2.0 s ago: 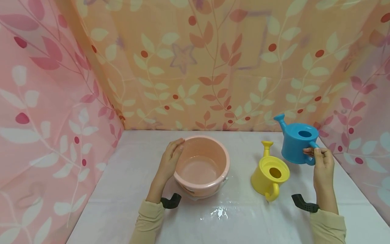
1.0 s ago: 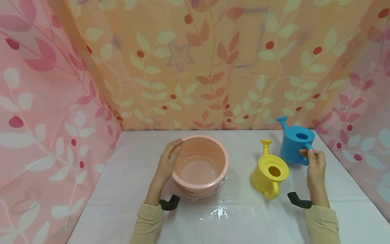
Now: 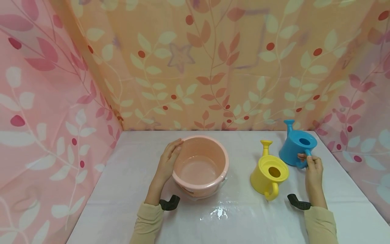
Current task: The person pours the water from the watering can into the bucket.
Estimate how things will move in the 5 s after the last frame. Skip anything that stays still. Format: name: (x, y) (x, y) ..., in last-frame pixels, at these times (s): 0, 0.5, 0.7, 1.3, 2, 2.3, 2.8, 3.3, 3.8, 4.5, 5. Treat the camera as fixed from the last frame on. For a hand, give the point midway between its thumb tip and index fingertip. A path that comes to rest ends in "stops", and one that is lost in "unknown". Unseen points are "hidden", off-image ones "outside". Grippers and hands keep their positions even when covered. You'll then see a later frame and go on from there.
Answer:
right hand: (309, 157) (306, 158) (306, 159) (314, 160) (304, 168) (298, 171) (290, 178) (281, 185) (272, 188) (273, 190) (278, 189)

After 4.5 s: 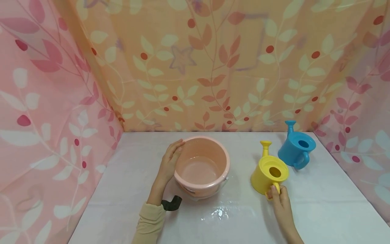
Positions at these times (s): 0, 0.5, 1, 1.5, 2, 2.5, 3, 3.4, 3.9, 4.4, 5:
yellow watering can: (269, 176) (271, 176) (272, 176) (272, 177) (270, 177) (272, 175) (276, 166) (274, 161) (270, 160) (263, 164) (258, 171)
right hand: (273, 190) (279, 189) (281, 189) (283, 190) (282, 191) (288, 188) (294, 178) (296, 172) (293, 169) (288, 171) (282, 172)

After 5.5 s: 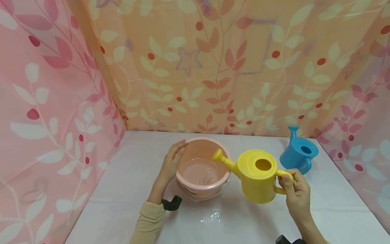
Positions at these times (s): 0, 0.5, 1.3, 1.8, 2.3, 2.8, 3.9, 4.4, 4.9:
right hand: (282, 176) (282, 173) (282, 171) (282, 169) (281, 169) stops

